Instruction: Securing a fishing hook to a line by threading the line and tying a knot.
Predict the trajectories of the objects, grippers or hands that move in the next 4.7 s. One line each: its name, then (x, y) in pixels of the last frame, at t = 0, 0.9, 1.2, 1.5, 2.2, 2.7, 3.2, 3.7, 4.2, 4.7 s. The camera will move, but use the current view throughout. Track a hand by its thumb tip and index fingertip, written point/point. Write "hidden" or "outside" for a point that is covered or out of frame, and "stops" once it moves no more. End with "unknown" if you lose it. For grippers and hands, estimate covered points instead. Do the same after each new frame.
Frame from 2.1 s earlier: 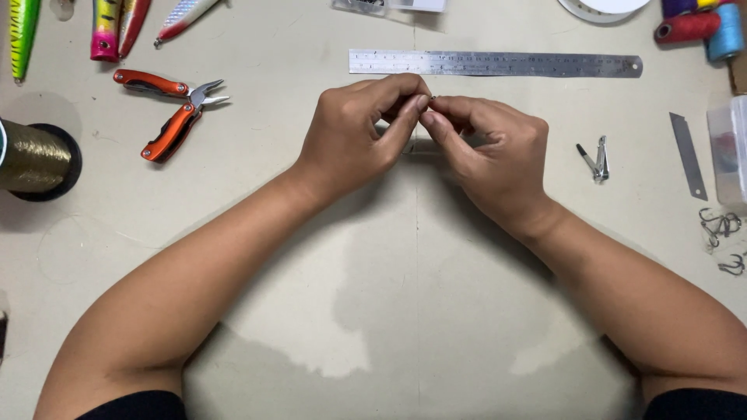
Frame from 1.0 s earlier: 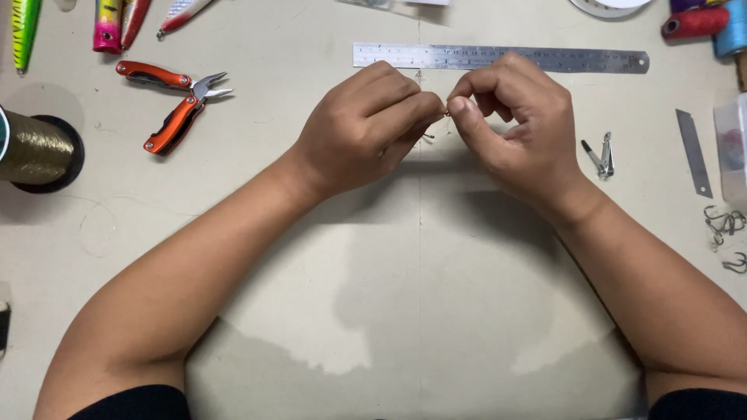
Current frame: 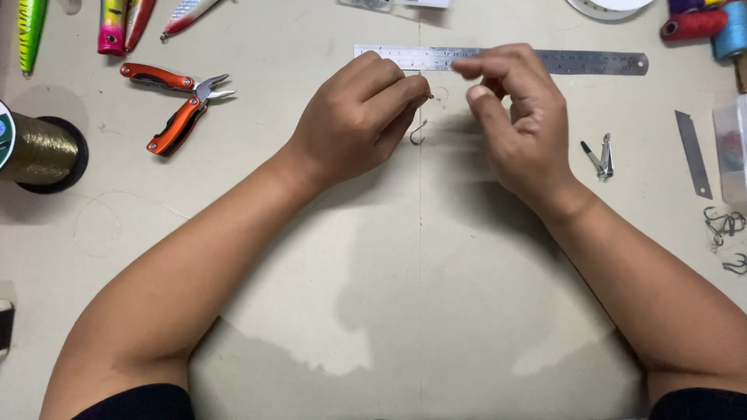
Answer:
dark metal fishing hook: (416, 134) (411, 135) (417, 141) (416, 139) (419, 143) (417, 140) (416, 137) (414, 134) (417, 144) (412, 154)
small metal fishing swivel: (431, 96) (428, 90) (436, 101) (434, 100) (446, 120) (437, 105) (436, 92) (435, 98) (444, 118) (444, 121)
thin clear fishing line: (440, 96) (422, 112) (429, 145) (438, 109) (449, 115) (441, 106) (431, 107) (432, 111) (449, 111) (444, 116)
left hand: (420, 92)/(420, 94) (416, 90)/(422, 98) (424, 101)/(430, 109) (426, 98)/(425, 103) (419, 102)/(432, 116) (418, 99)/(425, 103) (423, 96)/(428, 99) (425, 95)/(424, 99) (422, 103)/(428, 113) (423, 109)/(433, 112)
right hand: (478, 85)/(456, 65) (429, 116)/(434, 112) (432, 107)/(440, 117) (445, 112)/(445, 117) (453, 98)/(457, 106) (446, 101)/(442, 97) (431, 112)/(438, 99) (436, 112)/(439, 112) (457, 93)/(457, 103) (447, 107)/(445, 111)

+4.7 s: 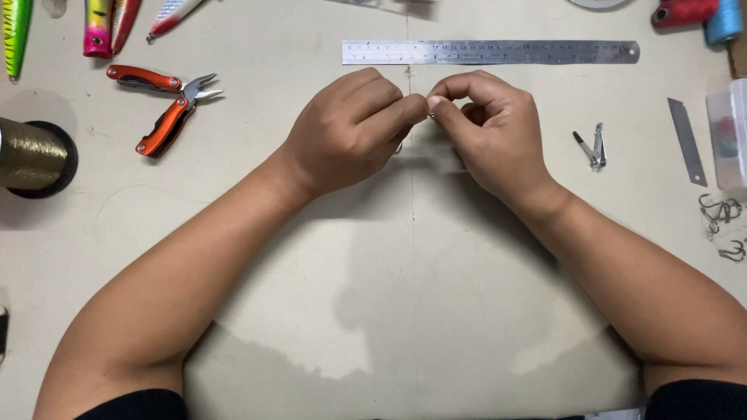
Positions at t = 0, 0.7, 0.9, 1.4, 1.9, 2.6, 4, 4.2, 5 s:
dark metal fishing hook: (399, 148) (400, 142) (400, 140) (400, 135) (397, 144) (393, 152) (393, 139) (388, 136) (406, 136)
small metal fishing swivel: (431, 114) (425, 91) (426, 94) (424, 102) (431, 110) (428, 108) (413, 90) (404, 75) (425, 88)
thin clear fishing line: (431, 108) (420, 102) (422, 101) (428, 103) (433, 105) (448, 105) (433, 107) (401, 103) (420, 102)
left hand: (408, 103)/(418, 105) (410, 96)/(416, 101) (414, 98)/(419, 101) (411, 94)/(408, 100) (407, 98)/(421, 103) (397, 93)/(414, 106) (393, 83)/(404, 88) (390, 73)/(393, 75) (417, 94)/(419, 100)
right hand: (434, 100)/(433, 105) (419, 107)/(426, 93) (421, 105)/(428, 96) (437, 97)/(439, 95) (437, 97)/(439, 101) (470, 64)/(458, 78) (472, 84)/(458, 56) (443, 122)/(416, 116) (422, 97)/(432, 93)

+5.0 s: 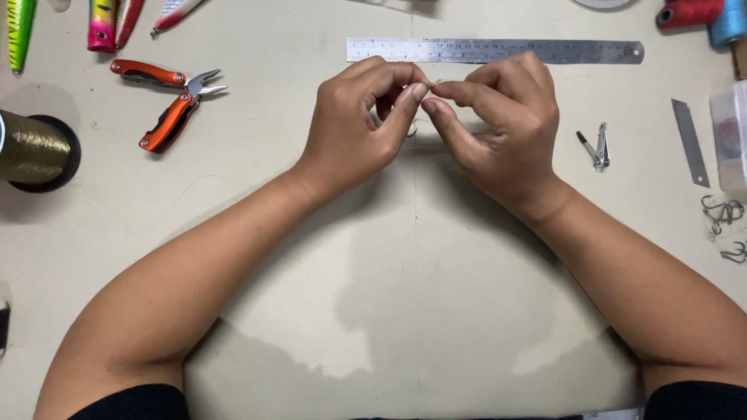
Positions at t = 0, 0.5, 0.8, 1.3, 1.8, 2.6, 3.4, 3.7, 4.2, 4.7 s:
small metal fishing swivel: (432, 84) (432, 88) (432, 94) (440, 105) (428, 90) (425, 83) (433, 94) (441, 105) (442, 108) (426, 89)
thin clear fishing line: (426, 98) (427, 102) (434, 99) (441, 104) (434, 100) (422, 97) (436, 97) (444, 97) (442, 105) (431, 99)
right hand: (428, 93)/(438, 89) (432, 96)/(436, 101) (444, 88)/(450, 98) (445, 88)/(445, 92) (467, 73)/(453, 65) (426, 98)/(431, 97) (439, 86)/(446, 91) (451, 77)/(454, 84) (443, 98)/(440, 103) (484, 76)/(462, 50)

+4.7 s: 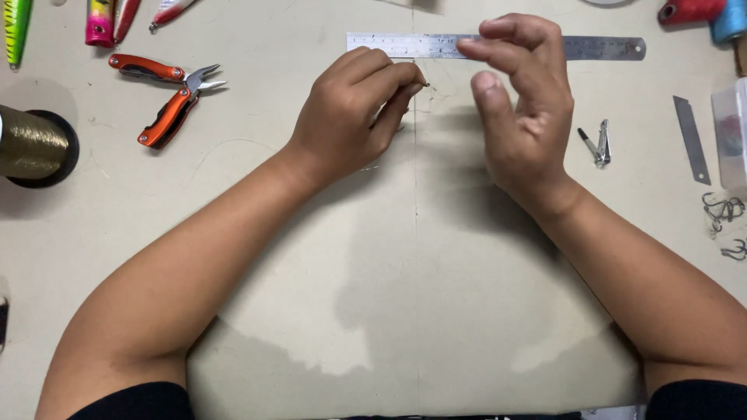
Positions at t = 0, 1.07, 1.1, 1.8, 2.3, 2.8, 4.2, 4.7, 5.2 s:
small metal fishing swivel: (426, 85) (420, 78) (420, 78) (422, 79) (439, 100) (444, 106) (435, 84) (435, 92) (437, 95)
thin clear fishing line: (431, 96) (423, 88) (424, 88) (426, 97) (442, 95) (442, 100) (430, 94) (460, 87) (462, 71)
left hand: (414, 81)/(417, 85) (409, 81)/(413, 85) (409, 81)/(414, 85) (411, 81)/(416, 84) (425, 97)/(426, 96) (422, 95)/(436, 98) (425, 85)/(425, 97) (423, 92)/(422, 94) (425, 93)/(425, 93)
right hand: (484, 72)/(463, 46) (417, 110)/(425, 105) (418, 108)/(427, 103) (436, 96)/(433, 108) (452, 79)/(451, 98) (443, 89)/(438, 101) (425, 86)/(433, 89) (431, 92)/(443, 107) (448, 85)/(452, 94)

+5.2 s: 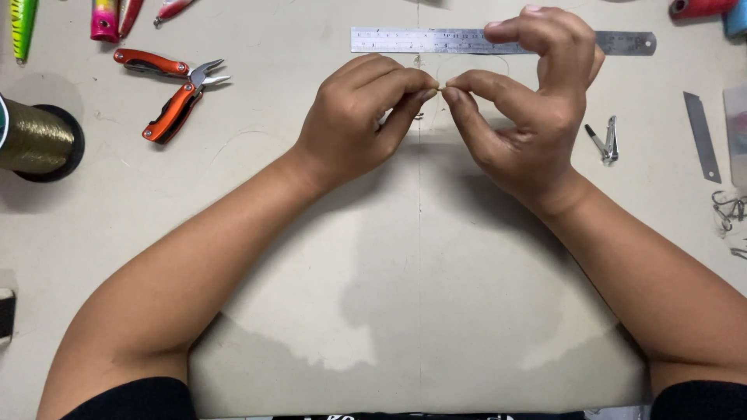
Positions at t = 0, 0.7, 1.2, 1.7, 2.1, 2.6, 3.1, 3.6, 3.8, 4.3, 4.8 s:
dark metal fishing hook: (418, 117) (411, 114) (398, 111) (397, 109) (411, 115) (415, 119) (418, 123) (422, 127) (423, 125) (420, 115) (409, 115)
small metal fishing swivel: (441, 89) (434, 79) (411, 53) (403, 41) (430, 74) (438, 84) (450, 94) (452, 101) (451, 101) (440, 82) (431, 67)
thin clear fishing line: (467, 64) (440, 89) (412, 73) (407, 67) (428, 92) (440, 91) (450, 90) (461, 123) (478, 134) (446, 105) (434, 76)
left hand: (429, 87)/(429, 87) (419, 77)/(423, 79) (397, 53)/(400, 55) (392, 44)/(397, 52) (421, 75)/(425, 83) (430, 90)/(426, 88) (431, 96)/(437, 91) (425, 90)/(441, 96) (424, 89)/(438, 105) (428, 82)/(431, 82) (420, 70)/(421, 77)
right hand: (453, 79)/(457, 88) (440, 102)/(443, 107) (441, 113)/(446, 53) (489, 83)/(477, 83) (444, 81)/(449, 88) (451, 75)/(457, 93) (456, 74)/(459, 88) (449, 87)/(452, 98) (447, 95)/(442, 106) (456, 87)/(437, 71) (430, 99)/(441, 96)

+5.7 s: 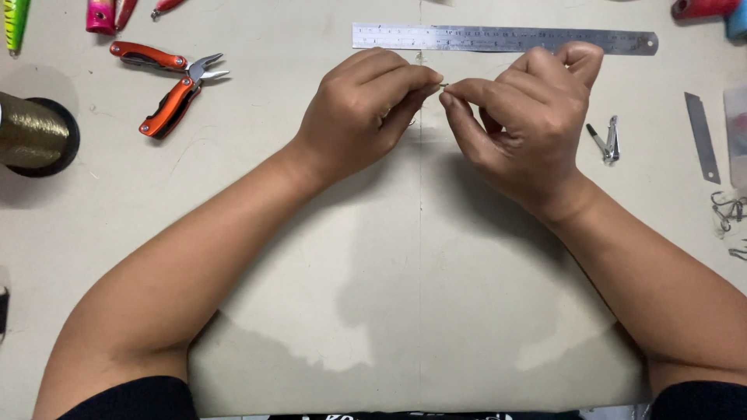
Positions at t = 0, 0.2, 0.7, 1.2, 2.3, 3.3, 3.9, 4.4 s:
thin clear fishing line: (444, 90) (446, 92) (450, 128) (453, 133) (445, 118) (434, 97) (443, 85) (445, 87)
left hand: (427, 85)/(433, 79) (431, 89)/(435, 91) (430, 81)/(429, 86) (428, 80)/(436, 85) (438, 91)/(444, 98) (421, 92)/(449, 76) (427, 95)/(456, 72) (433, 100)/(459, 74)
right hand: (452, 81)/(457, 102) (450, 82)/(454, 100) (460, 69)/(456, 73) (457, 86)/(452, 95) (458, 84)/(458, 97) (458, 87)/(456, 95) (464, 78)/(461, 88) (456, 84)/(455, 86)

